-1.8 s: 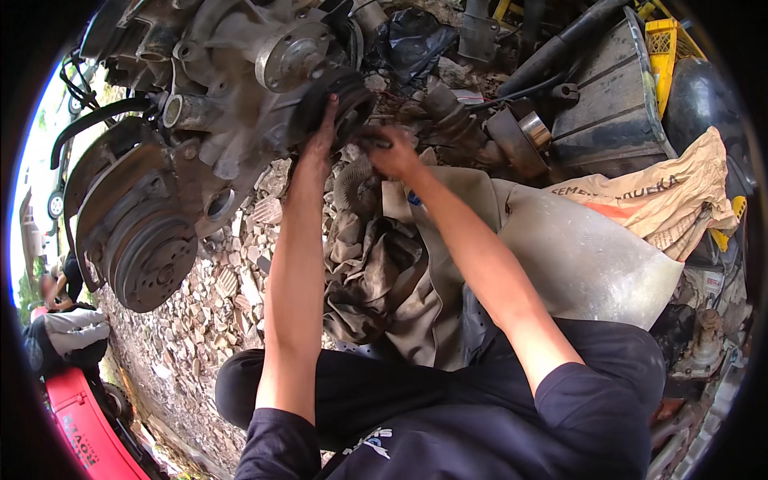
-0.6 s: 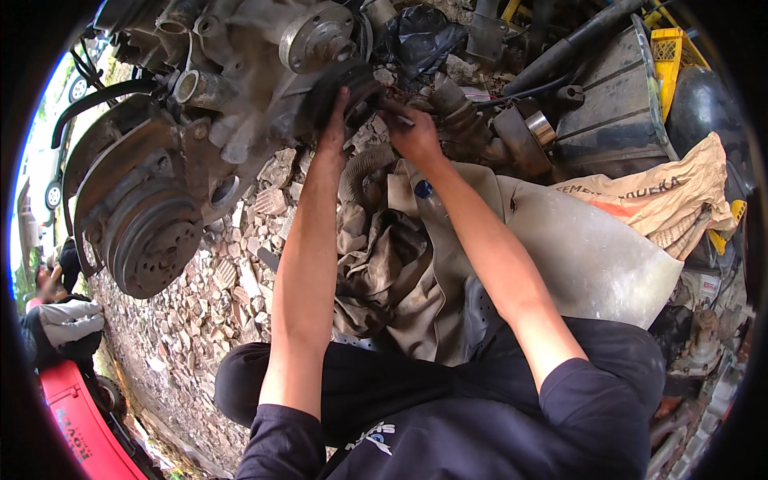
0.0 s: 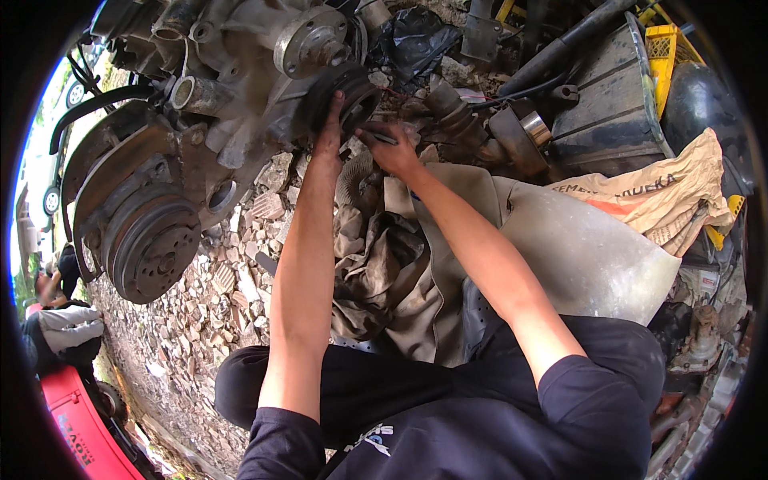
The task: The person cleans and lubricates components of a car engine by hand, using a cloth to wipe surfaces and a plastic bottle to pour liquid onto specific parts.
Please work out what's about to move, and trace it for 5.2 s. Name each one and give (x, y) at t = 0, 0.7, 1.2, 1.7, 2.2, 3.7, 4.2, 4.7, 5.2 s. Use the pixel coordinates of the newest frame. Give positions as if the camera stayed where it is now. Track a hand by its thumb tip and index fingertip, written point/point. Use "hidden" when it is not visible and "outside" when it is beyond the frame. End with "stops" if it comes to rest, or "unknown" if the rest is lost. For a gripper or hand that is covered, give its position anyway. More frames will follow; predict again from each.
small thin-handled brush: (378, 136) (411, 111) (405, 129) (394, 129) (387, 132) (396, 127) (393, 123) (401, 120) (417, 134)
black grooved engine pulley: (342, 98) (352, 93) (357, 92) (356, 94) (352, 94) (360, 93) (351, 95) (365, 88) (356, 95)
left hand: (337, 92)/(354, 104) (347, 87)/(351, 105) (353, 86)/(361, 99) (355, 88)/(360, 102) (348, 88)/(359, 99) (365, 80)/(364, 94) (350, 86)/(348, 95) (382, 66)/(376, 82) (369, 84)/(349, 113)
right hand: (360, 131)/(361, 126) (388, 111)/(394, 113) (392, 122)/(390, 113) (387, 135)/(385, 122) (383, 125)/(380, 116) (393, 137)/(392, 118) (379, 126)/(375, 115) (392, 126)/(385, 116) (404, 129)/(403, 112)

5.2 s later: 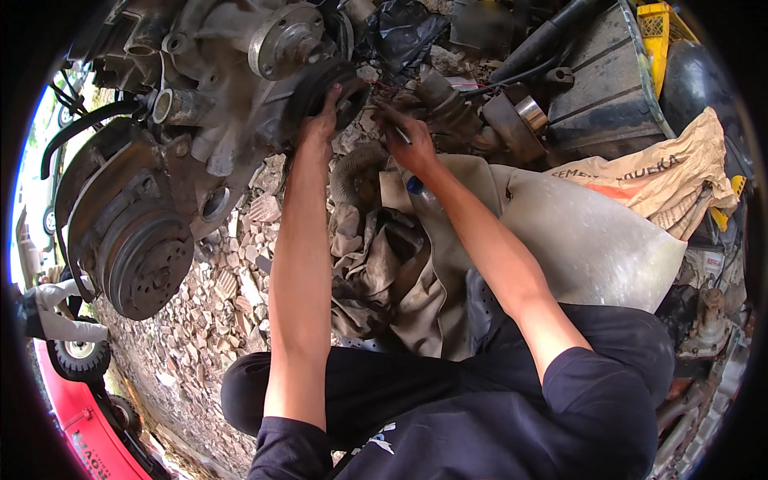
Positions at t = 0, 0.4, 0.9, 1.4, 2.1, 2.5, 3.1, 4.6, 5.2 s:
small thin-handled brush: (396, 128) (356, 147) (365, 139) (376, 123) (384, 133) (381, 121) (350, 147) (390, 110) (373, 136)
left hand: (341, 84)/(326, 116) (331, 87)/(322, 114) (340, 84)/(339, 110) (337, 88)/(324, 115) (333, 95)/(321, 123) (330, 93)/(342, 105) (321, 87)/(318, 109) (329, 88)/(322, 117) (323, 89)/(316, 111)
right hand: (382, 125)/(378, 108) (349, 152)/(346, 128) (358, 145)/(353, 129) (371, 128)/(361, 119) (366, 133)/(370, 126) (368, 133)/(368, 119) (347, 138)/(348, 122) (371, 106)/(376, 97) (365, 133)/(362, 120)

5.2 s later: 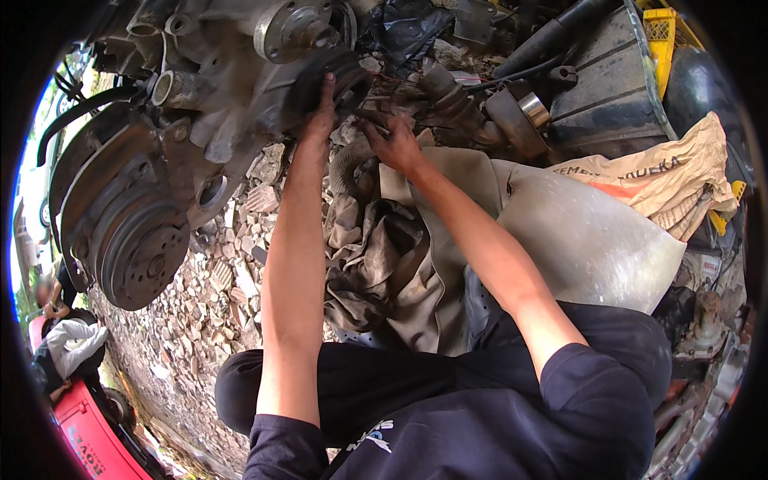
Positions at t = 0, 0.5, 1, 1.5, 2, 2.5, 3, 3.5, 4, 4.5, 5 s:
clear plastic bottle with blue cap: (437, 201) (437, 201) (437, 201) (437, 201) (437, 201) (446, 208) (398, 165) (398, 147) (390, 147) (408, 151) (402, 141)
small thin-handled brush: (377, 127) (382, 117) (387, 114) (378, 121) (425, 145) hidden hidden hidden hidden hidden hidden
left hand: (328, 79)/(319, 101) (329, 77)/(318, 96) (332, 80)/(322, 104) (336, 71)/(339, 82) (337, 82)/(332, 93) (334, 80)/(327, 94) (340, 75)/(325, 90) (334, 83)/(320, 83) (336, 86)/(325, 87) (341, 76)/(325, 86) (317, 103)/(340, 97)
right hand: (369, 124)/(366, 110) (370, 117)/(366, 106) (378, 111)/(375, 102) (372, 117)/(372, 110) (414, 157)/(433, 142) (449, 217)/(451, 170) (397, 158)/(406, 123) (391, 142)/(406, 125) (388, 140)/(398, 119) (387, 144)/(398, 127) (386, 139)/(394, 121)

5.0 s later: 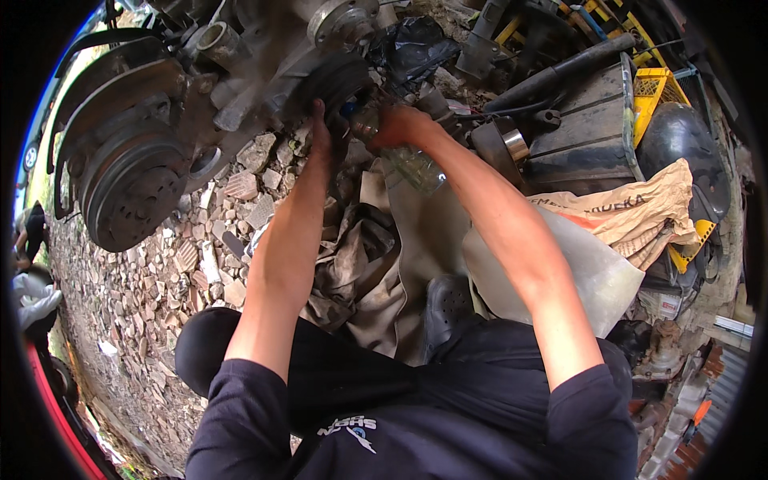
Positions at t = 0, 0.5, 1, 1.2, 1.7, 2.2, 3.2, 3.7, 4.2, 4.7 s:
clear plastic bottle with blue cap: (398, 146) (382, 135) (413, 204) (417, 210) (412, 219) stops
small thin-handled brush: hidden hidden hidden hidden (432, 110) (391, 123) (363, 134) (365, 126) (378, 121) (382, 115)
left hand: (319, 101)/(340, 101) (331, 85)/(327, 91) (309, 103)/(339, 113) (299, 114)/(346, 117) (298, 112)/(326, 116) (306, 102)/(309, 107) (331, 85)/(325, 94) (332, 85)/(327, 90) stops
right hand: (377, 147)/(386, 133) (375, 142)/(378, 119) (395, 216)/(408, 173) (401, 222)/(415, 183) (410, 124)/(408, 133) (378, 121)/(377, 113) (355, 130)/(356, 117) (353, 122)/(357, 113) (362, 118)/(362, 104) (364, 123)/(362, 108)

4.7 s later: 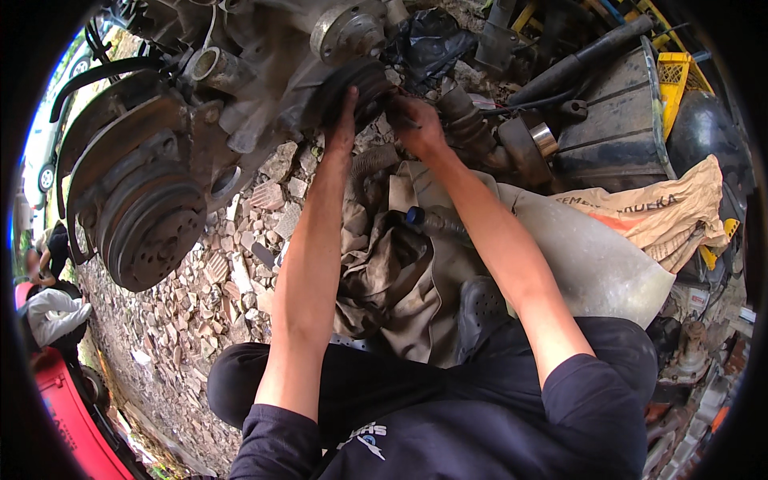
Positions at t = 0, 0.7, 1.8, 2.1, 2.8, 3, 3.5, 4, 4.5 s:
small thin-handled brush: (403, 118) (411, 114) (413, 140) (385, 136) (373, 130) (377, 128) (386, 126) (373, 140) (383, 139)
right hand: (385, 127)/(382, 112) (380, 117)/(380, 108) (397, 131)/(395, 124) (380, 127)/(381, 119) (374, 120)/(373, 108) (382, 122)/(382, 108) (380, 122)/(384, 106) (378, 130)/(379, 113) (380, 143)/(380, 117)

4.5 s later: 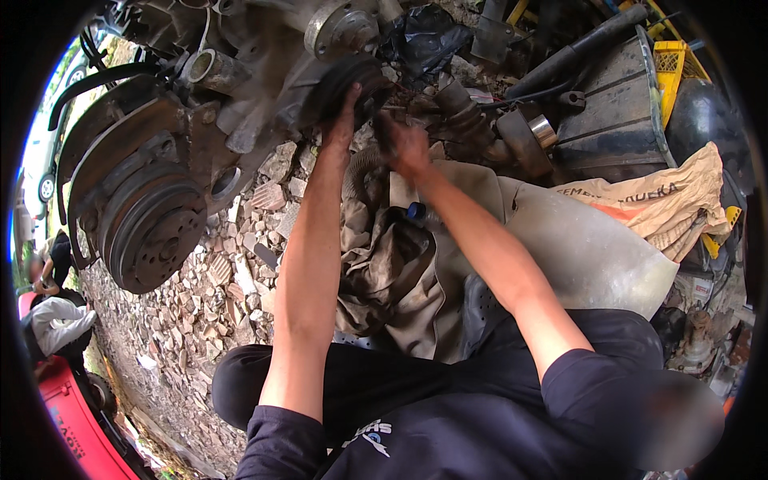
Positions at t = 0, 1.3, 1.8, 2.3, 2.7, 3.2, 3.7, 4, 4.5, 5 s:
small thin-handled brush: (385, 134) (409, 124) (425, 124) (417, 143) (425, 116) (406, 146) (385, 142) (387, 134) (390, 125) (395, 131)
right hand: (382, 138)/(382, 113) (402, 107)/(403, 99) (402, 113)/(400, 99) (395, 125)/(390, 117) (413, 102)/(406, 95) (390, 132)/(396, 121) (372, 143)/(374, 125) (373, 141)/(375, 126) (385, 137)/(382, 117) (384, 143)/(384, 118)

